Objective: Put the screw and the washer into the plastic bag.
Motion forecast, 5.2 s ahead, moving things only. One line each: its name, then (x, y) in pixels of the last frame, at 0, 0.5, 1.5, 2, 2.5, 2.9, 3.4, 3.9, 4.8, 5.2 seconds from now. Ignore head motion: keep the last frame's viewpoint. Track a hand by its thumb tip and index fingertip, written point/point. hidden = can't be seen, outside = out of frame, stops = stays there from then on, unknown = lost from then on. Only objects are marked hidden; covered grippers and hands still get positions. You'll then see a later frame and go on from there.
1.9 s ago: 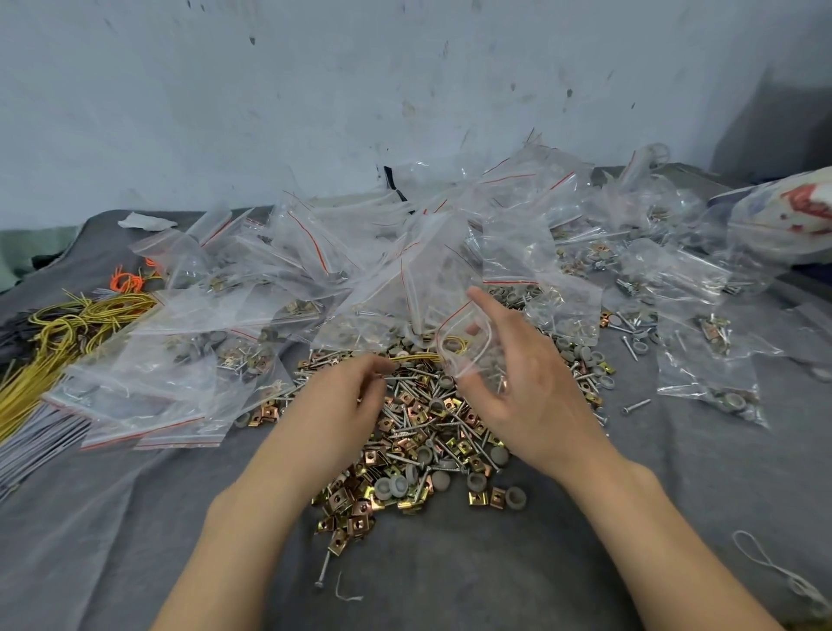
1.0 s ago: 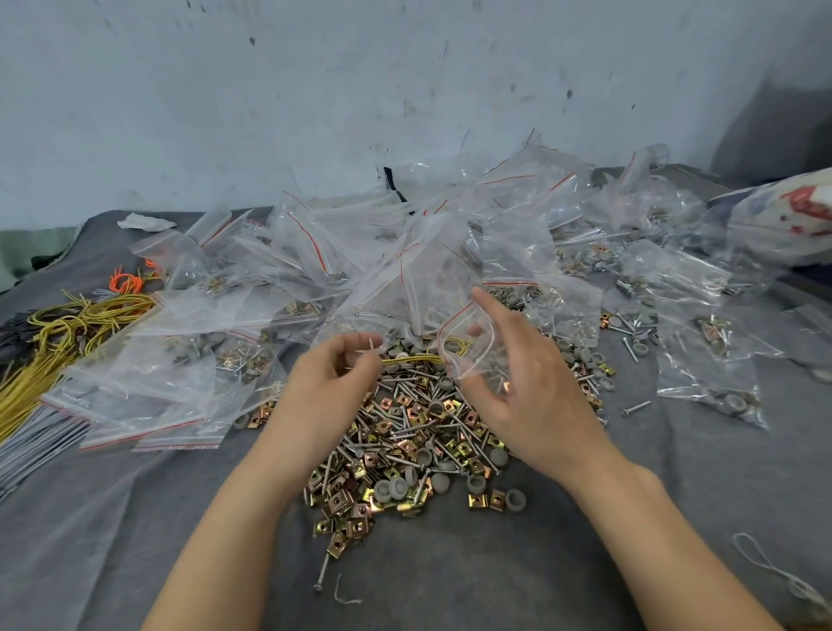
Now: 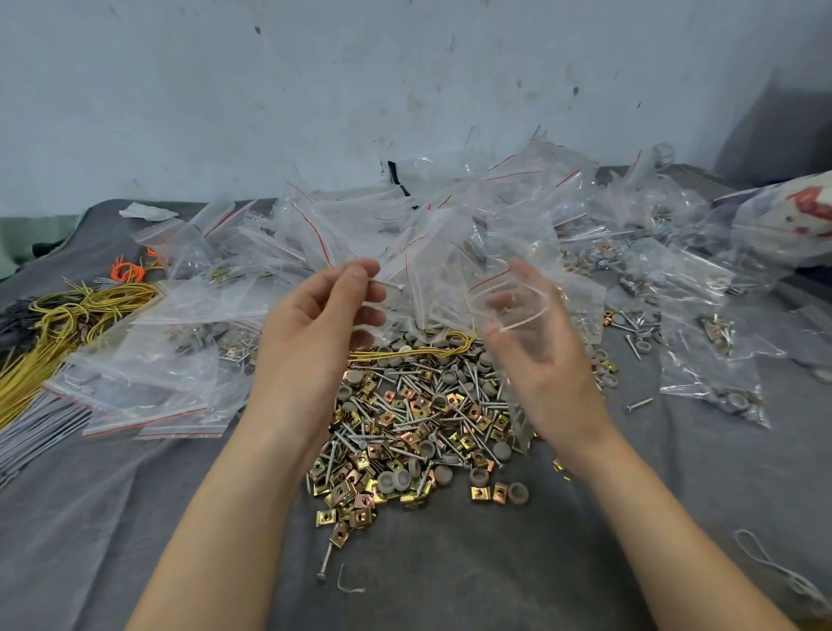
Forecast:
clear zip bag with red stripe: (512, 341) (475, 347) (547, 335) (513, 333) (509, 331) (509, 331) (510, 333) (498, 359) (475, 373) (474, 374)
brass square clip washer: hidden hidden hidden hidden hidden hidden hidden (397, 347) (435, 338) (433, 342)
left hand: (359, 272)/(383, 269) (430, 285)/(448, 268) (372, 384)/(375, 366) (333, 371)/(352, 364) (313, 373)/(333, 364) (345, 377)/(356, 368) (349, 379)/(358, 374) (382, 339)/(401, 336) (435, 347)/(433, 335) (435, 352)/(425, 341)
right hand: (484, 325)/(503, 261) (451, 360)/(470, 278) (546, 293)/(553, 254) (490, 324)/(508, 260) (487, 326)/(506, 260) (486, 327)/(504, 260) (485, 330)/(506, 262) (452, 341)/(457, 319) (441, 356)/(442, 332) (435, 353)/(445, 342)

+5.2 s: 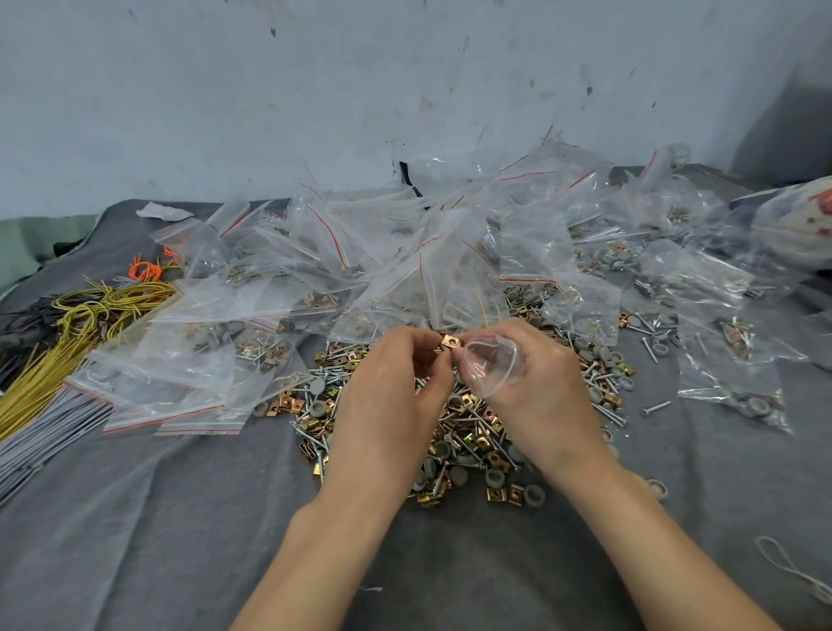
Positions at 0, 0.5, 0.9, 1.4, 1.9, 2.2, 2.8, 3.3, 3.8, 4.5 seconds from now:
clear zip bag with red stripe: (491, 375) (486, 382) (480, 385) (486, 379) (495, 396) (495, 389) (488, 389) (493, 389) (480, 392) (488, 391)
brass square clip washer: (450, 342) (446, 356) (439, 357) (443, 350) (442, 372) (449, 358) (443, 355) (447, 355) (437, 357) hidden
left hand: (452, 352)/(442, 342) (440, 374)/(440, 363) (430, 375)/(431, 366) (437, 369)/(432, 350) (432, 382)/(434, 370) (438, 358)/(445, 354) (415, 361)/(437, 348) (412, 373)/(436, 351) (433, 355)/(439, 364) (424, 359)/(438, 368)
right hand: (452, 353)/(462, 342) (442, 379)/(457, 363) (432, 382)/(454, 370) (433, 371)/(459, 366) (439, 390)/(465, 384) (440, 376)/(461, 375) (443, 372)/(461, 376) (449, 373)/(464, 375) (431, 376)/(430, 364) (432, 387)/(439, 382)

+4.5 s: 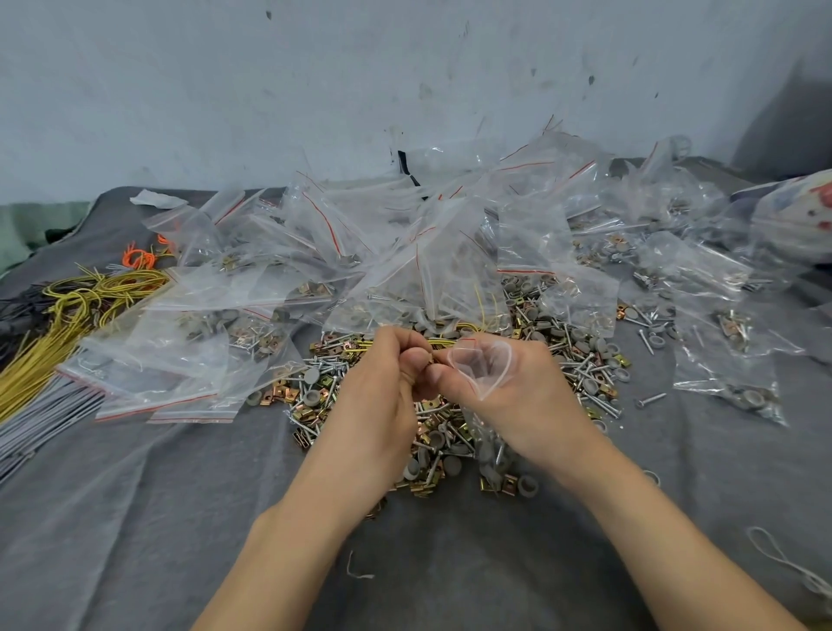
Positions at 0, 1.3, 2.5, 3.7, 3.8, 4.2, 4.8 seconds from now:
clear zip bag with red stripe: (482, 381) (481, 373) (502, 349) (509, 338) (509, 338) (508, 338) (478, 353)
left hand: (418, 348)/(432, 357) (440, 329)/(462, 347) (495, 328)/(526, 275) (418, 376)/(423, 362) (434, 386)/(431, 358) (430, 390)/(428, 384) (455, 304)/(458, 303)
right hand: (425, 377)/(433, 372) (439, 352)/(437, 324) (446, 355)/(511, 257) (478, 336)/(502, 289) (479, 336)/(502, 290) (480, 334)/(502, 289) (458, 361)/(478, 301)

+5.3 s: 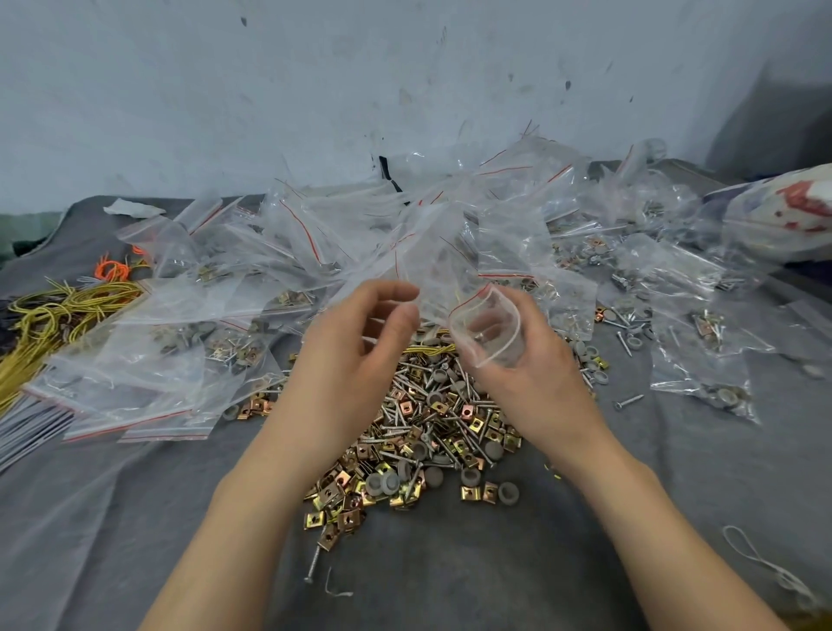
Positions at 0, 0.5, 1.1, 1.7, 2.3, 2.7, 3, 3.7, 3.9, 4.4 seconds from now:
clear zip bag with red stripe: (487, 343) (513, 342) (507, 339) (503, 341) (459, 353) (473, 353) (479, 350) (483, 350) stops
brass square clip washer: hidden hidden (420, 346) (398, 276) hidden hidden hidden hidden hidden hidden
left hand: (414, 306)/(425, 292) (433, 409)/(462, 386) (412, 351)/(422, 346) (384, 277)/(408, 260) (451, 281)/(467, 261) (357, 307)/(368, 292) (325, 377)/(336, 373) (342, 374)/(335, 371) (360, 381)/(364, 378) (371, 391)/(367, 388)
right hand: (454, 344)/(474, 297) (481, 325)/(495, 289) (477, 325)/(488, 286) (488, 306)/(490, 275) (416, 352)/(433, 298) (435, 336)/(447, 289) (446, 330)/(454, 286) (453, 326)/(458, 282) stops

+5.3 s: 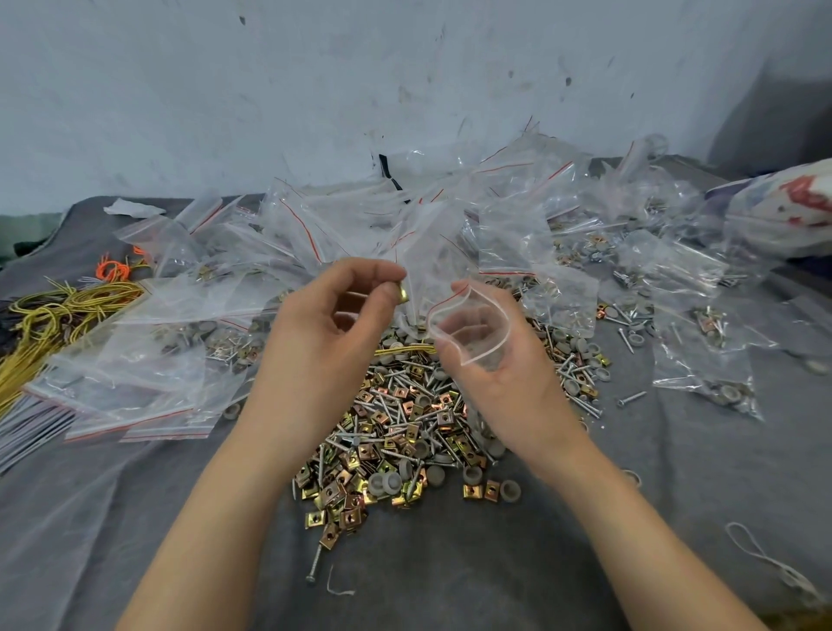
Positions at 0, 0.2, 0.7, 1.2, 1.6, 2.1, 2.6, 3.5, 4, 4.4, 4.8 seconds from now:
clear zip bag with red stripe: (469, 346) (464, 347) (463, 350) (505, 342) (525, 335) (527, 333) (491, 337) (455, 367) (447, 374) (438, 344) (438, 350)
brass square clip washer: (402, 295) (428, 286) (454, 310) hidden hidden hidden hidden hidden hidden hidden hidden
left hand: (393, 287)/(409, 280) (419, 281)/(437, 272) (444, 286)/(455, 272) (407, 356)/(417, 345) (462, 401)/(454, 377) (417, 377)/(416, 375) (389, 313)/(399, 301) (407, 308)/(421, 289) (418, 325)/(437, 334) (390, 304)/(402, 320) (384, 294)/(399, 302)
right hand: (433, 345)/(449, 288) (425, 348)/(443, 289) (423, 351)/(441, 289) (470, 314)/(484, 275) (496, 304)/(505, 262) (497, 305)/(507, 265) (455, 328)/(471, 279) (425, 325)/(413, 287) (413, 341)/(401, 289) (479, 291)/(452, 296) (482, 292)/(457, 296)

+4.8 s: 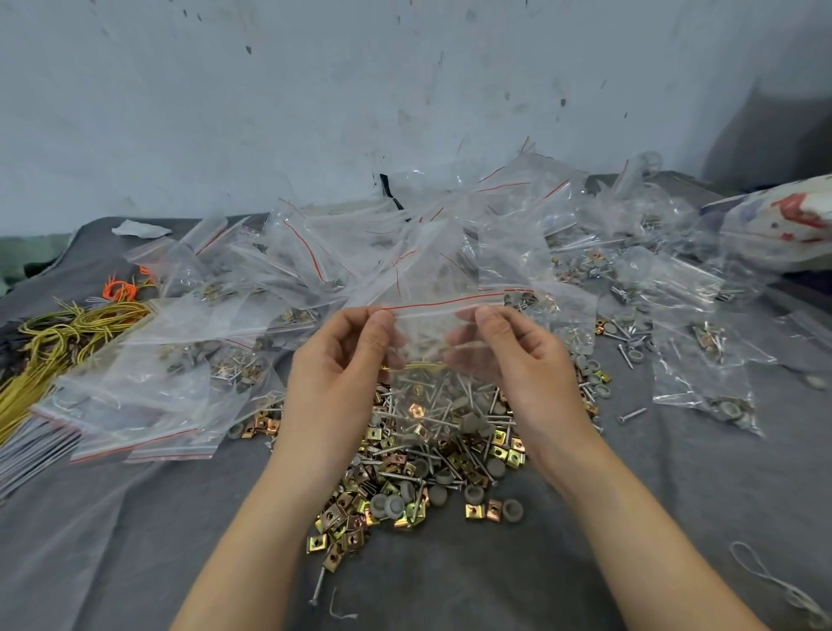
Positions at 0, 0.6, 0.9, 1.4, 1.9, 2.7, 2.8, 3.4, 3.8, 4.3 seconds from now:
clear zip bag with red stripe: (438, 370) (436, 380) (439, 384) (436, 384) (435, 387) (435, 388) (435, 389) (437, 389) (437, 385) (435, 380)
left hand: (385, 316)/(399, 323) (382, 318)/(396, 337) (399, 320)/(410, 341) (408, 324)/(418, 342) (425, 328)/(437, 330) (431, 337)/(439, 338) (429, 335)/(437, 337) (435, 333)/(443, 334) (426, 332)/(436, 334) (422, 330)/(429, 332)
right hand: (481, 312)/(457, 316) (451, 320)/(438, 327) (447, 325)/(436, 320) (445, 331)/(429, 327) (441, 334)/(429, 331) (448, 331)/(432, 332) (446, 335)/(432, 333) (439, 328)/(432, 331) (451, 325)/(439, 331) (467, 322)/(455, 331)

